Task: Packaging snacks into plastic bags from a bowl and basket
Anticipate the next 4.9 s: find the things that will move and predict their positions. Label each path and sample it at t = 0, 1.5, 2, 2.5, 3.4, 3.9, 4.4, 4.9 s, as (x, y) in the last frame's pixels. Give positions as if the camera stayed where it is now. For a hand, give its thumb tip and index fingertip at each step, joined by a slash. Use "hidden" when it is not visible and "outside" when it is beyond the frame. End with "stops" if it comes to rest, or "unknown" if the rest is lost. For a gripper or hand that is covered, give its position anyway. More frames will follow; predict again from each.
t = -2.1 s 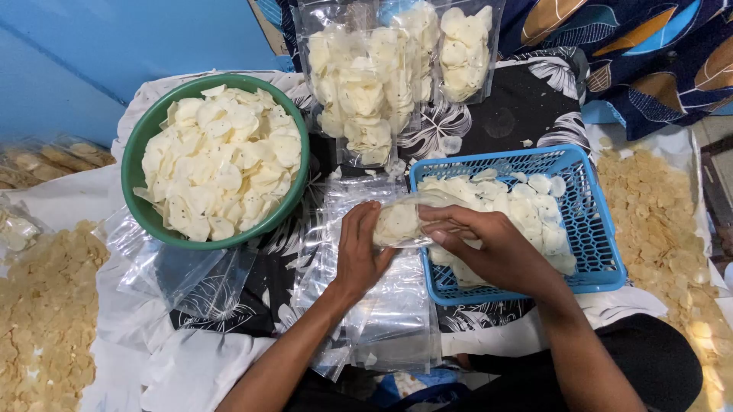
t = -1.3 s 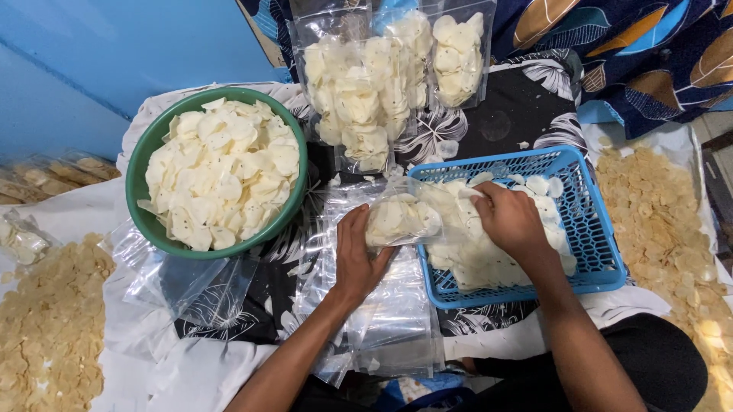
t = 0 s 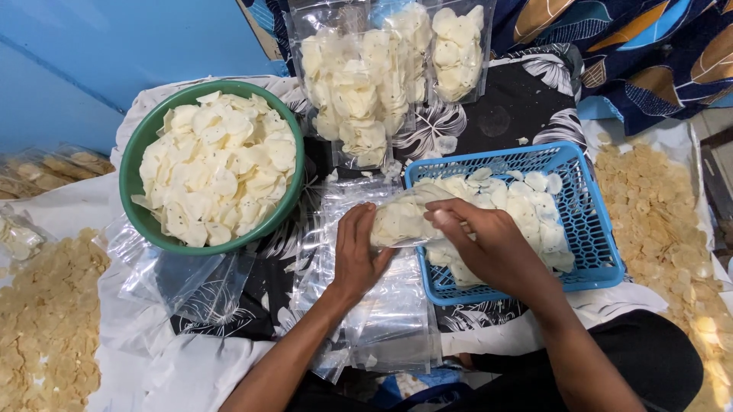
pinch of white chips: hidden hidden hidden hidden (468, 211) (478, 184) (437, 206) (441, 211)
right hand: (443, 220)/(424, 208) (476, 210)/(474, 196) (451, 224)/(417, 201) (451, 231)/(410, 212) (466, 220)/(468, 209) (497, 194)/(495, 181) (451, 213)/(443, 199) (447, 211)/(434, 201)

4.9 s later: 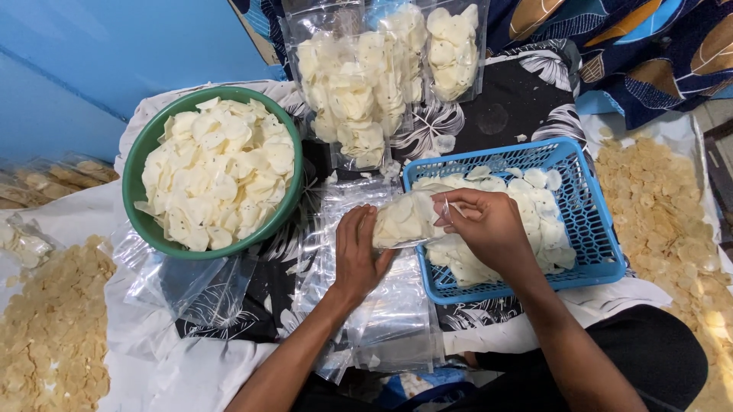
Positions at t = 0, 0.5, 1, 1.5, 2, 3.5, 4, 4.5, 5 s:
pinch of white chips: hidden hidden hidden hidden hidden hidden (480, 216) (435, 205) (418, 209)
right hand: (446, 211)/(433, 200) (451, 207)/(438, 198) (445, 214)/(437, 202) (445, 214)/(435, 196) (436, 210)/(424, 199) (475, 215)/(470, 220) (490, 218)/(487, 220) (452, 209)/(451, 200) (433, 215)/(428, 196)

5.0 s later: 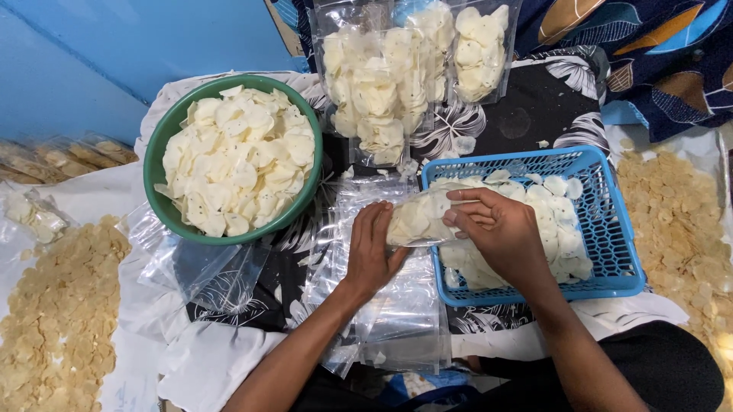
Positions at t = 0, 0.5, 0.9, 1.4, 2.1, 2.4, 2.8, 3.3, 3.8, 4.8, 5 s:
clear plastic bag of white chips: (424, 219) (424, 218) (421, 227) (402, 210) (416, 211) (416, 211) (419, 214) (425, 222) stops
pair of round white chips: hidden hidden hidden hidden (478, 199) (492, 190) (499, 195) (457, 208) hidden hidden hidden
left hand: (414, 238)/(393, 204) (414, 239)/(393, 204) (415, 240)/(395, 206) (401, 232)/(372, 204) (410, 236)/(383, 206) (410, 236)/(383, 206) (410, 241)/(385, 204) (418, 243)/(395, 210) stops
right hand: (454, 215)/(450, 196) (451, 212)/(446, 199) (456, 219)/(434, 223) (512, 204)/(498, 192) (491, 203)/(492, 197) (507, 193)/(507, 184) (518, 196)/(520, 185) (455, 208)/(458, 204) (472, 211)/(457, 200) (464, 203)/(465, 200) (464, 204)/(458, 199)

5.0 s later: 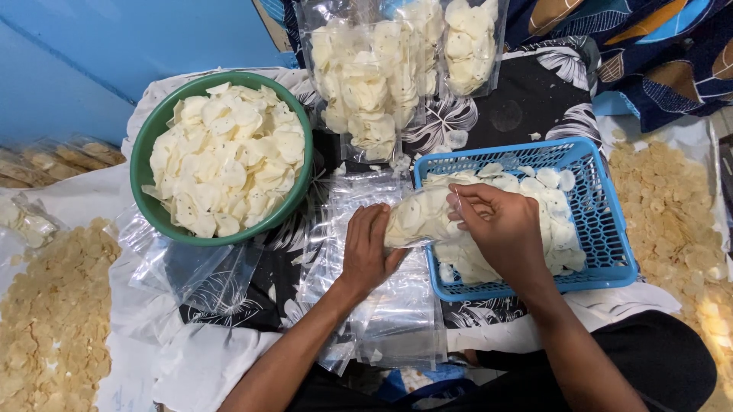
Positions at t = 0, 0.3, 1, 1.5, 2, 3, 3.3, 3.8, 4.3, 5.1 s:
clear plastic bag of white chips: (423, 216) (420, 224) (411, 205) (403, 198) (412, 201) (397, 200) stops
left hand: (413, 240)/(391, 207) (411, 244)/(392, 208) (404, 231)/(373, 196) (400, 225)/(372, 192) (406, 225)/(378, 195) (399, 225)/(366, 194) stops
right hand: (457, 198)/(451, 193) (449, 212)/(434, 203) (450, 225)/(441, 216) (536, 323)/(526, 315) outside/(378, 378) (447, 230)/(442, 169) (447, 199)/(454, 181) (505, 186)/(481, 174) (474, 201)/(469, 193) (494, 199)/(491, 183)

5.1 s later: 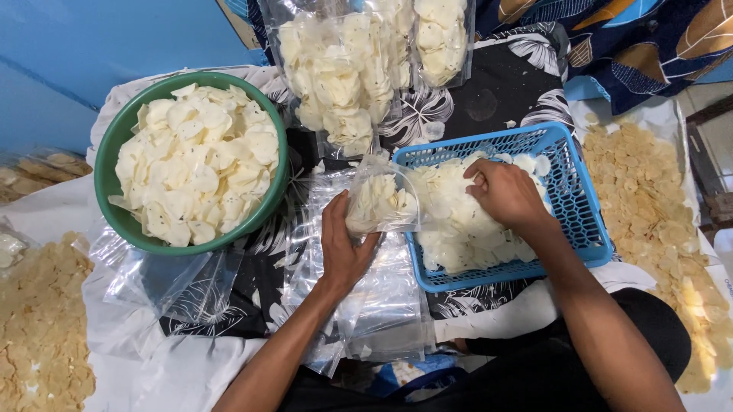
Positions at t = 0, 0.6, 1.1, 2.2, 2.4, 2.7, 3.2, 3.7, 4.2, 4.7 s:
clear plastic bag of white chips: (381, 200) (385, 202) (388, 199) (401, 207) (402, 208) (402, 208) (403, 210) (391, 198) (385, 214) (384, 213)
pinch of white chips: hidden (464, 189) (470, 156) (443, 188) (446, 191) (438, 195) hidden hidden hidden hidden
left hand: (383, 224)/(350, 194) (383, 225)/(353, 197) (384, 225)/(354, 198) (387, 228)/(361, 198) (388, 228)/(363, 199) (388, 229)/(363, 200) (389, 230)/(365, 202) (384, 224)/(354, 199) (407, 243)/(363, 197) (400, 237)/(358, 209)
right hand: (475, 192)/(471, 176) (468, 197)/(465, 183) (479, 164)/(483, 149) (444, 190)/(445, 184) (451, 194)/(449, 189) (444, 199)/(440, 198) (444, 196)/(444, 202) (433, 198)/(423, 178) (398, 233)/(395, 224) (394, 235)/(420, 177)

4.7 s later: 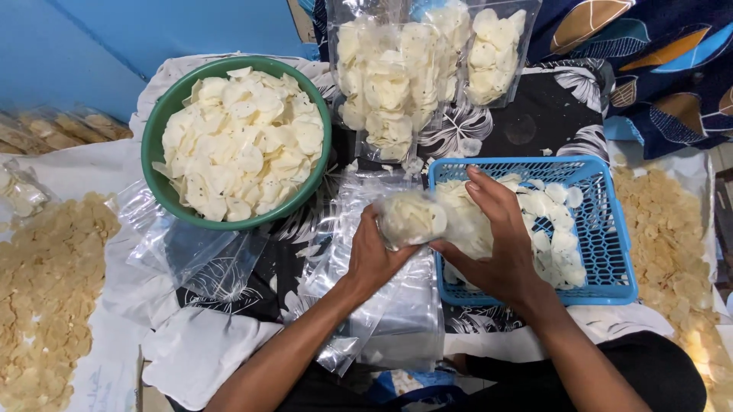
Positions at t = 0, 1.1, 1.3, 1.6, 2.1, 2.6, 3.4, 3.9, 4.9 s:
clear plastic bag of white chips: (411, 217) (419, 226) (420, 230) (419, 230) (425, 229) (411, 227) (414, 207) (499, 79) (497, 111)
left hand: (423, 243)/(386, 210) (426, 260)/(407, 189) (429, 266)/(422, 197) (434, 262)/(420, 200) (434, 257)/(418, 196) (429, 243)/(400, 198) (397, 229)/(383, 176) (400, 210)/(388, 188) unknown
right hand: (430, 238)/(467, 185) (433, 243)/(434, 211) (427, 258)/(430, 217) (427, 256)/(427, 223) (441, 253)/(435, 246) (442, 225)/(447, 201) (407, 247)/(426, 201) (490, 95)/(516, 78) (488, 161)/(511, 129)

